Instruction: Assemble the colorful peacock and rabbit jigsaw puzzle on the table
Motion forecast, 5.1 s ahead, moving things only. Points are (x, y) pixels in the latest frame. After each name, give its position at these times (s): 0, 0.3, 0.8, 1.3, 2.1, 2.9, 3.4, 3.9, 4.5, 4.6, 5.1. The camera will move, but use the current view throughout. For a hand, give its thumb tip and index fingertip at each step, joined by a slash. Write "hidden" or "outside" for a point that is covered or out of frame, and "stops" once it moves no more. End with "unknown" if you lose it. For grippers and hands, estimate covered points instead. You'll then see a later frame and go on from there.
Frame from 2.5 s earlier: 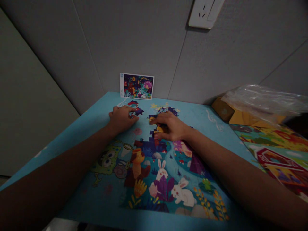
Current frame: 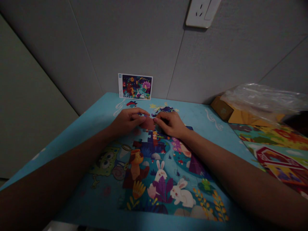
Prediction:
reddish-brown puzzle piece: (149, 124) (148, 120) (151, 124) (148, 122) (146, 130) (142, 124) (143, 133) (141, 132) (137, 137) (139, 138) (140, 140)
left hand: (147, 119)/(148, 116) (146, 117)/(144, 116) (148, 120)/(149, 116) (145, 116)/(144, 115) (147, 121)/(147, 119) (145, 118)/(146, 117) (149, 127)/(147, 126) (147, 125)/(145, 126) (144, 128)/(144, 129) (144, 131)/(147, 130) (142, 137)/(139, 131)
right hand: (153, 120)/(157, 126) (153, 123)/(156, 126) (153, 120)/(158, 126) (155, 119)/(162, 129) (152, 123)/(155, 127) (155, 121)/(158, 127) stops

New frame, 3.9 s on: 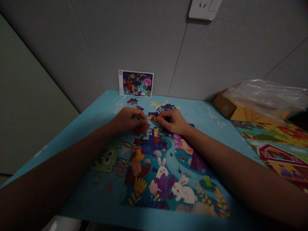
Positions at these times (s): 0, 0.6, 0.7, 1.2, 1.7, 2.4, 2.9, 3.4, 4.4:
reddish-brown puzzle piece: (142, 130) (138, 134) (140, 135) (142, 137) (129, 144) (125, 146) (125, 144) (125, 146) (121, 163)
left hand: (148, 122)/(146, 123) (145, 125)/(145, 126) (145, 129)/(148, 127) (143, 134)/(140, 128) (131, 145)/(124, 145) (134, 144)/(120, 146) (131, 136)/(120, 140) (132, 140)/(125, 138) (131, 155)/(127, 151)

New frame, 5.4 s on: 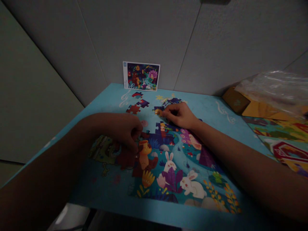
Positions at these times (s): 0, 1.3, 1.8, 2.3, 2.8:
left hand: (135, 151)/(129, 142) (145, 106)/(133, 111) stops
right hand: (161, 113)/(167, 120) (123, 170)/(130, 151) (121, 170)/(124, 147) (119, 174)/(122, 140) (120, 172)/(122, 146)

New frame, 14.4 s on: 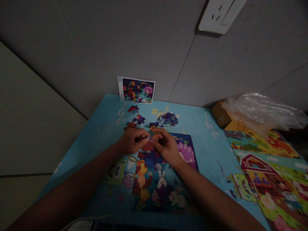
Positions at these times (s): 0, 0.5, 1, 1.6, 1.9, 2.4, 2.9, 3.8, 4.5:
reddish-brown puzzle piece: (147, 146) (144, 149) (143, 139) (146, 136) (145, 138) (147, 148) (140, 158) (146, 145) (137, 165)
partly assembled peacock and rabbit puzzle: (166, 170) (166, 170) (166, 170) (167, 167) (173, 159) (177, 162) stops
left hand: (148, 139)/(149, 139) (146, 143)/(150, 143) (142, 132)/(140, 132) (143, 132)/(146, 127) (143, 133)/(141, 131) (147, 145)/(149, 143) (144, 156)/(143, 154) (146, 142)/(148, 139) (140, 161)/(141, 161)
right hand: (149, 140)/(152, 131) (146, 145)/(147, 135) (139, 184)/(139, 167) (142, 184)/(136, 172) (155, 167)/(146, 156) (153, 145)/(155, 149) (146, 156)/(150, 156) (152, 148)/(157, 155) (154, 145)/(157, 152)

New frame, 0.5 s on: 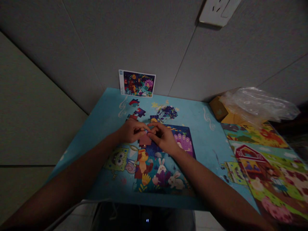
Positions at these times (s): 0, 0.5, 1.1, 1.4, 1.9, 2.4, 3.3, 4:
reddish-brown puzzle piece: (144, 139) (144, 129) (147, 127) (146, 128) (148, 138) (141, 147) (147, 135) (138, 153)
partly assembled peacock and rabbit puzzle: (166, 157) (166, 157) (166, 156) (172, 148) (175, 150) stops
left hand: (146, 133)/(150, 133) (143, 123)/(141, 123) (144, 123)/(146, 118) (144, 124)/(141, 122) (147, 135)/(149, 133) (145, 145)/(144, 143) (147, 132)/(148, 130) (141, 150)/(142, 150)
right hand: (147, 135)/(147, 127) (140, 169)/(140, 154) (143, 170)/(137, 160) (155, 155)/(146, 145) (153, 135)/(155, 140) (147, 146)/(150, 146) (153, 137)/(157, 144) (154, 135)/(157, 141)

